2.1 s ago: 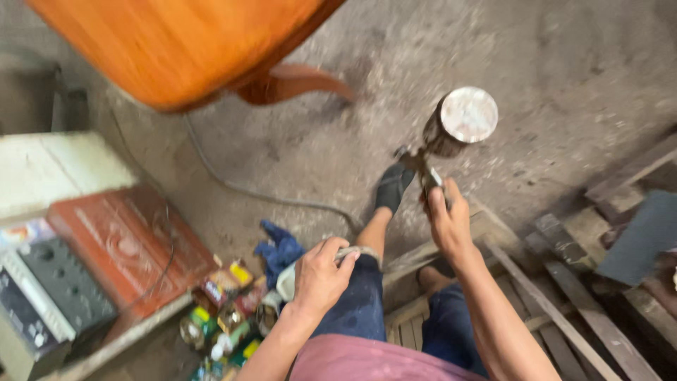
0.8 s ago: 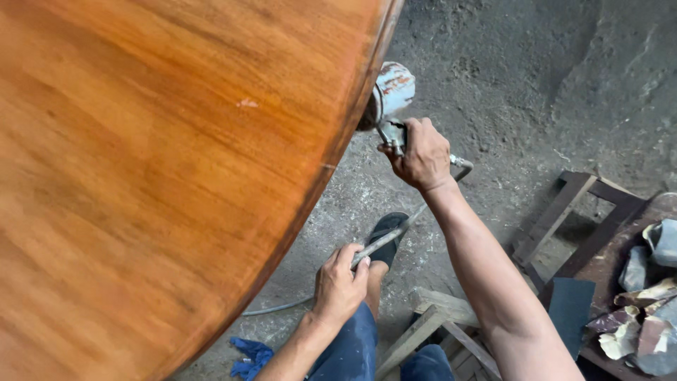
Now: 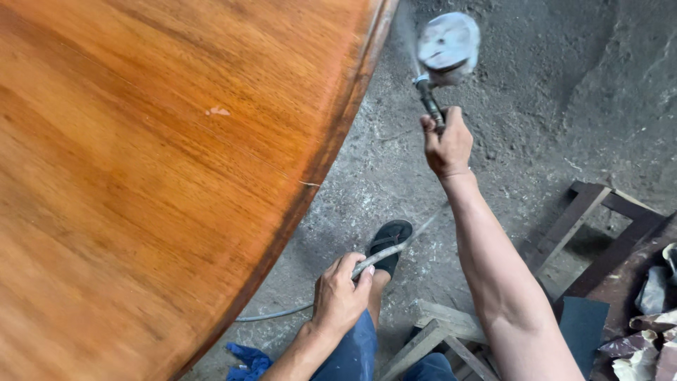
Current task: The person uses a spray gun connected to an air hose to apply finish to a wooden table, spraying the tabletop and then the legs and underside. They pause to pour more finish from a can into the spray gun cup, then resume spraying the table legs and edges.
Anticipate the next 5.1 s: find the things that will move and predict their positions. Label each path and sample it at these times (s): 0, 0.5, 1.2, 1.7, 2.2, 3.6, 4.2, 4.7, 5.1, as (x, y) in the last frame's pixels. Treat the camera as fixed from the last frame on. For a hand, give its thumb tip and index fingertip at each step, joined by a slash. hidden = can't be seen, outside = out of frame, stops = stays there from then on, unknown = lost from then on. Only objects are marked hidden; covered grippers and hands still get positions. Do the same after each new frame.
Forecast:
metal spray gun with cup: (436, 79) (524, 59) outside outside outside outside outside outside (402, 312)
long gray air hose: (365, 265) (342, 266) (377, 321) (392, 327) (380, 285) (373, 369) outside outside (318, 357)
left hand: (369, 266)/(362, 259) (347, 269)/(340, 258) (387, 323)/(380, 311) (404, 329)/(397, 316) (390, 289)/(381, 277) (378, 373)/(373, 362) outside outside (322, 361)/(313, 354)
right hand: (423, 112)/(441, 114) (528, 97)/(487, 106) outside/(635, 317) unknown

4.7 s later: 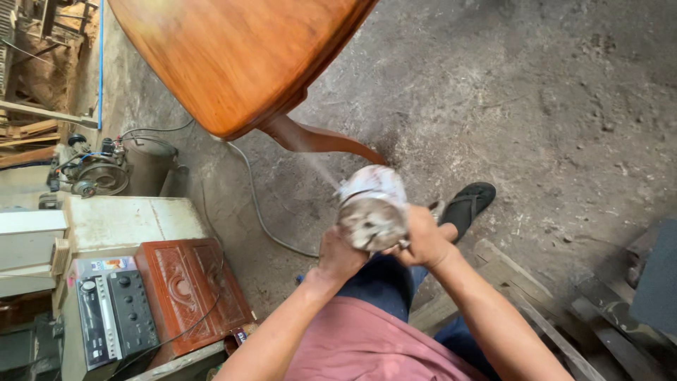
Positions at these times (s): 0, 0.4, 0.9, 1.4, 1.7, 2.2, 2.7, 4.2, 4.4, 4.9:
metal spray gun with cup: (372, 210) (466, 130) outside outside outside outside outside outside outside outside
long gray air hose: (301, 252) (385, 213) (403, 156) (379, 178) (331, 242) (285, 243) (272, 190) (368, 186) (370, 181) (576, 182)
left hand: (373, 234)/(374, 227) (387, 215)/(381, 211) (410, 158)/(406, 154) (381, 181)/(379, 175) (331, 248)/(329, 242) (284, 249)/(282, 244) (273, 194)/(273, 188) (374, 183)/(365, 186) (378, 162)/(370, 175) (567, 178)/(572, 212)
right hand: (376, 242)/(377, 219) (452, 171)/(449, 151) outside outside/(667, 31) outside outside/(544, 98) (326, 15)/(421, 99) outside unknown

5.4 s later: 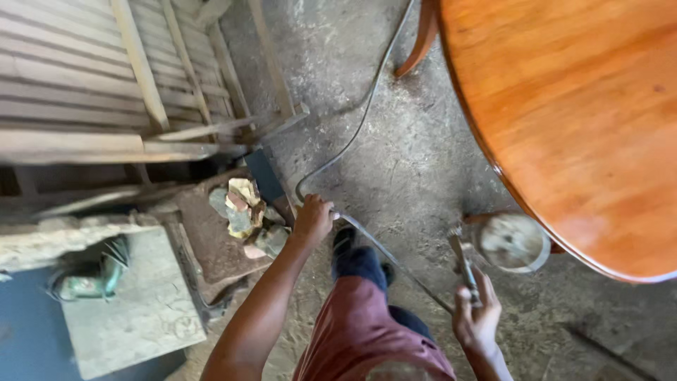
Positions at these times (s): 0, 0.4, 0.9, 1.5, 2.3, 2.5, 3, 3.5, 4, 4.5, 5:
metal spray gun with cup: (481, 246) (418, 135) (448, 116) (416, 116) (450, 290) (456, 316) (468, 309) (505, 375) outside (514, 370) outside
long gray air hose: (341, 215) (360, 194) (371, 173) (360, 171) (320, 262) (335, 267) (359, 268) (357, 273) (364, 287) (423, 282) (436, 270)
left hand: (338, 212)/(333, 207) (356, 194)/(355, 184) (361, 178)/(363, 170) (378, 184)/(380, 175) (317, 260)/(316, 253) (331, 268)/(329, 263) (359, 269)/(360, 262) (356, 277)/(358, 268) (364, 289)/(366, 283) (425, 285)/(423, 278) (433, 271)/(432, 267)
right hand: (463, 284)/(469, 263) (403, 150)/(420, 143) (424, 138)/(451, 124) (406, 133)/(422, 127) (422, 297)/(436, 295) (432, 314)/(445, 317) (443, 316)/(455, 320) outside/(470, 374) outside outside/(497, 358) outside/(507, 373)

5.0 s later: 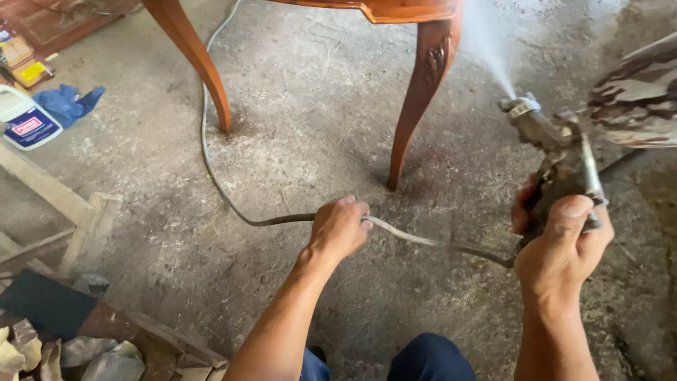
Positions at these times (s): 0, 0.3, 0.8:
metal spray gun with cup: (577, 138) (582, 164) (594, 141)
right hand: (584, 205)/(539, 185) (577, 219)/(545, 204) (583, 199)/(564, 192)

